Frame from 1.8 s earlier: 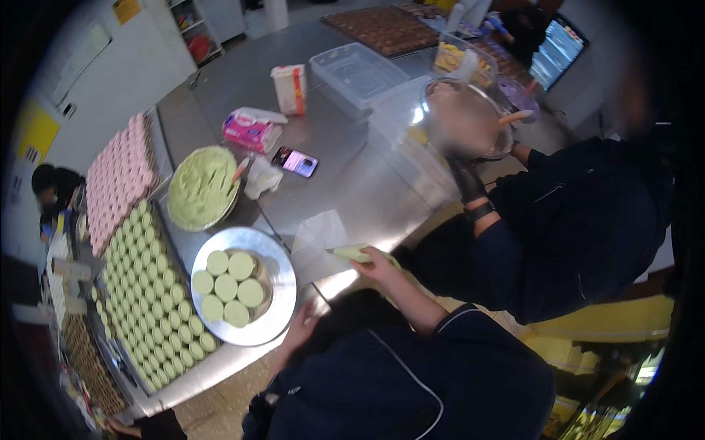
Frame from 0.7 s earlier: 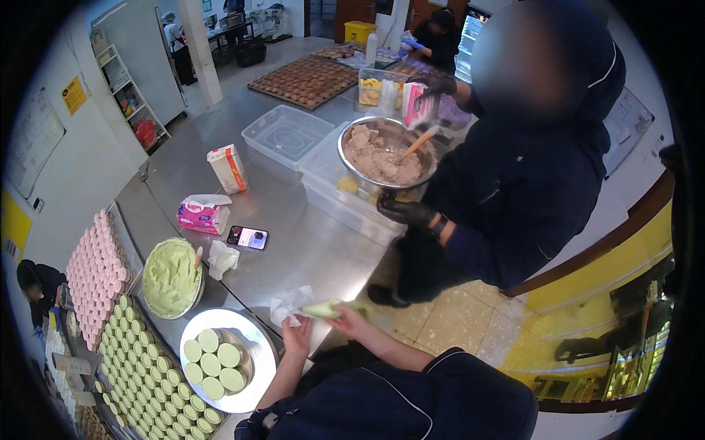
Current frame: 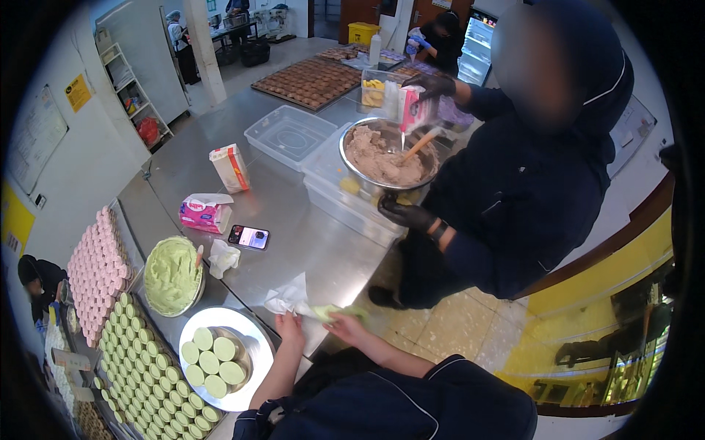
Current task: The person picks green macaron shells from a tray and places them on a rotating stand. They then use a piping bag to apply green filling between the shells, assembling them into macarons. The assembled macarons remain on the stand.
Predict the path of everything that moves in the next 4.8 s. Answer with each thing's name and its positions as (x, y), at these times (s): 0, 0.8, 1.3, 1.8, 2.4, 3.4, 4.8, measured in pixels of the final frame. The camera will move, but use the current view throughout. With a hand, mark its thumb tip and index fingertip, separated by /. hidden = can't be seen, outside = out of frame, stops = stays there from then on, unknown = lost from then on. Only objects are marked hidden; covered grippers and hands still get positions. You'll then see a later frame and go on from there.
piping bag of green cream: (335, 315) (353, 320) (342, 316) (331, 323) (249, 364) (278, 333) (243, 346)
round board with seven green macarons: (210, 362) (210, 362) (210, 362) (210, 362) (210, 362) (239, 341) (238, 342)
white tissue sheet: (289, 297) (262, 277) stops
left hand: (289, 308)/(283, 305) (343, 338)/(331, 316) (336, 342)/(331, 329) (334, 354)/(323, 335) (223, 391)/(189, 369) (229, 385)/(212, 372) (235, 412)/(238, 405)
right hand: (331, 314)/(329, 310) (341, 325)/(338, 318) (479, 302)/(468, 304) (411, 319)/(406, 321) (268, 321)/(274, 339) (290, 299)/(281, 321) (237, 306)/(240, 333)

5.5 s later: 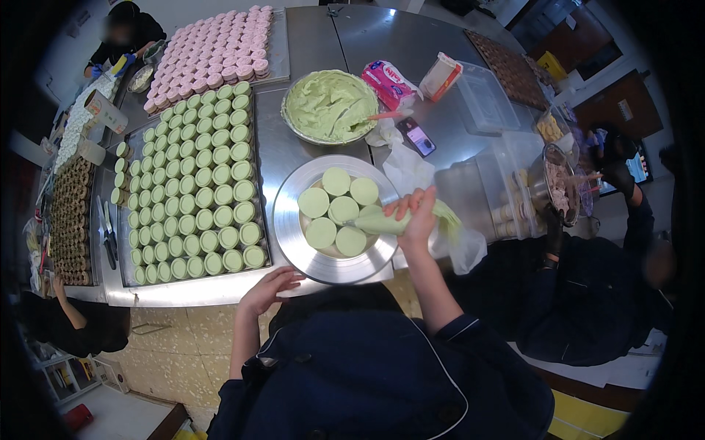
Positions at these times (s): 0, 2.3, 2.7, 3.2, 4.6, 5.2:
piping bag of green cream: (403, 221) (432, 230) (438, 247) (436, 255) (397, 225) (395, 224)
round board with seven green macarons: (344, 210) (339, 208) (339, 213) (330, 247) (339, 240) (332, 237)
left hand: (289, 273)/(294, 270) (318, 260)/(296, 234) (315, 249)/(294, 225) (305, 278)/(288, 253) (297, 273)/(292, 258) (303, 280)/(306, 276)
right hand: (435, 186)/(414, 209) (469, 209)/(445, 221) (477, 232)/(457, 242) (474, 239)/(454, 249) (437, 193)/(415, 214) (434, 192)/(412, 213)

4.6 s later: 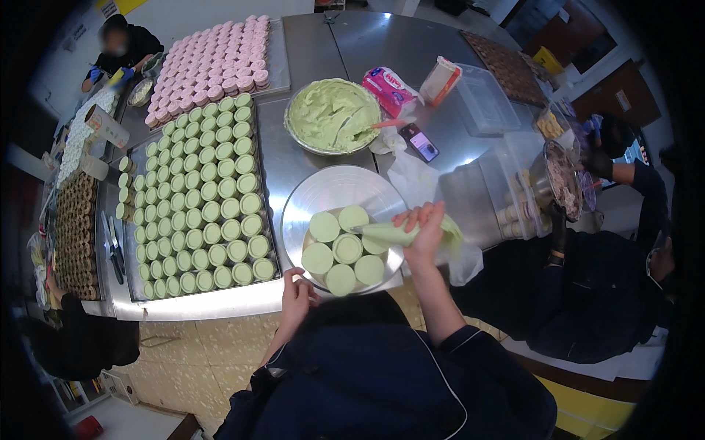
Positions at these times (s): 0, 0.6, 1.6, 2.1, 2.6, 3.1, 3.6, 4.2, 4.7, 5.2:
piping bag of green cream: (405, 233) (404, 233) (403, 239) (403, 238) (403, 238) (406, 237) (413, 234) (457, 254) (436, 252) (446, 273)
round board with seven green macarons: (347, 249) (340, 246) (329, 207) (350, 195) (370, 202) (377, 220) (367, 239) (330, 241) (320, 233) (312, 227)
left hand: (307, 283)/(301, 269) (313, 291)/(316, 286) (285, 274)/(289, 265) (289, 279)/(293, 272) (278, 269)/(281, 261) (275, 268)/(276, 257) (276, 273)/(277, 263) (302, 267)/(294, 248) (300, 267)/(288, 244) (301, 263)/(286, 250)

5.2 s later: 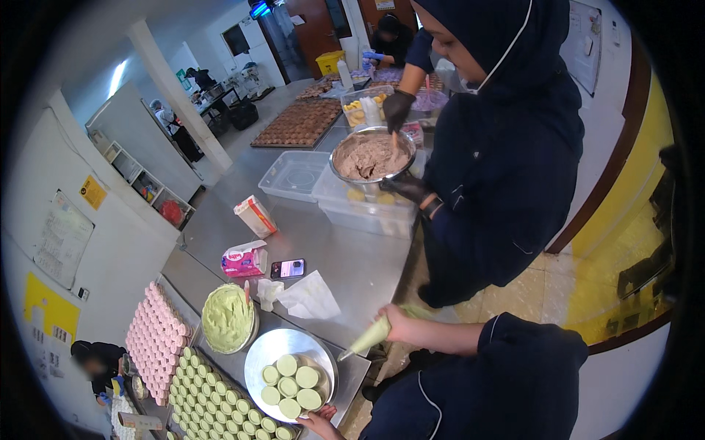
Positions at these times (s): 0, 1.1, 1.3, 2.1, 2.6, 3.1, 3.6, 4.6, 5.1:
piping bag of green cream: (379, 329) (379, 328) (364, 338) (340, 330) (351, 313) (356, 307) (344, 306) (355, 281) (345, 319)
round board with seven green macarons: (289, 386) (289, 383) (291, 383) (294, 386) (302, 380) (303, 381) (299, 393) (305, 383) (307, 374)
left hand: (304, 411)/(292, 412) (315, 403)/(303, 409) (318, 402)/(307, 408) (296, 410)/(289, 406) (299, 410)/(294, 404) (296, 408)/(289, 403) (307, 416)/(292, 415) (310, 412)/(303, 409) (321, 406)/(300, 407)
right hand: (381, 309)/(381, 311) (375, 310)/(377, 313) (361, 316)/(363, 320) (340, 310)/(340, 314) (344, 307)/(348, 309) (349, 303)/(354, 307) (342, 289)/(345, 291) (356, 246)/(337, 251) (340, 282)/(333, 298)

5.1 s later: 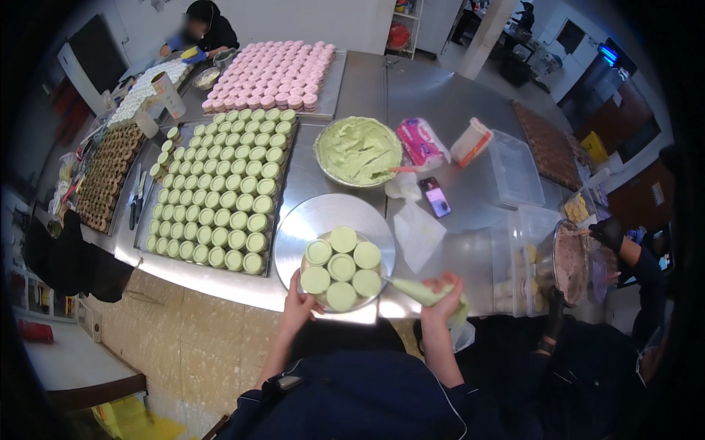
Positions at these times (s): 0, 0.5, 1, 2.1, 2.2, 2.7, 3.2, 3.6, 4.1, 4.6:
piping bag of green cream: (427, 295) (449, 280) (449, 278) (393, 254) (390, 253) (385, 254) stops
round board with seven green macarons: (342, 267) (345, 278) (344, 277) (342, 276) (342, 276) (336, 275) (319, 266) (310, 246) (323, 219) (348, 217)
left hand: (311, 296)/(297, 271) (317, 306)/(301, 286) (316, 304)/(300, 284) (305, 313)/(300, 302) (308, 317)/(307, 307) (309, 315)/(312, 308) (280, 298)/(278, 288) (290, 306)/(294, 299) (268, 292)/(270, 281) (282, 299)/(287, 292)
right hand: (465, 278)/(447, 276) (479, 270)/(469, 278) (476, 263)/(467, 273) (427, 220)/(410, 241) (422, 219)/(405, 241) (418, 220)/(400, 242) stops

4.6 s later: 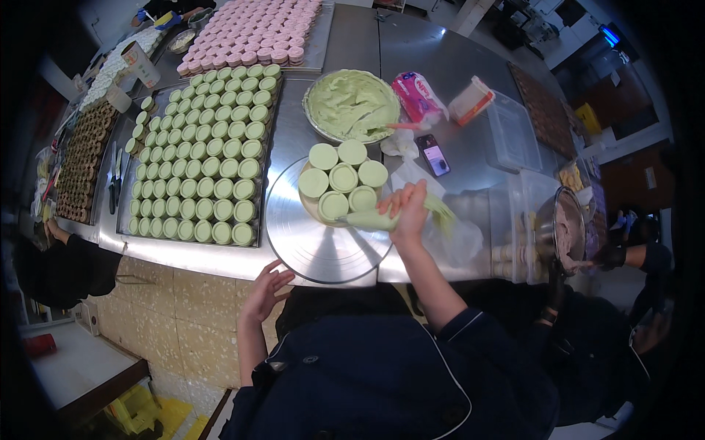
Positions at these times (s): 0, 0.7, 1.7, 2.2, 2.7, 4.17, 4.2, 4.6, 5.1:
piping bag of green cream: (388, 218) (394, 219) (429, 220) (423, 228) (400, 223) (380, 223) stops
round board with seven green macarons: (344, 178) (366, 204) (342, 240) (327, 243) (328, 235) (306, 198) (308, 196) (322, 180) (346, 181)
left hand: (277, 272)/(281, 262) (262, 266)/(266, 256) (303, 260)/(296, 234) (299, 273)/(284, 253) (300, 271)/(282, 255) (289, 280)/(293, 270) (291, 282)/(295, 272) (261, 267)/(260, 250) (276, 273)/(280, 261)
right hand: (423, 179)/(405, 204) (430, 182)/(411, 206) (470, 198)/(447, 213) (464, 206)/(444, 221) (441, 192)/(419, 212) unknown

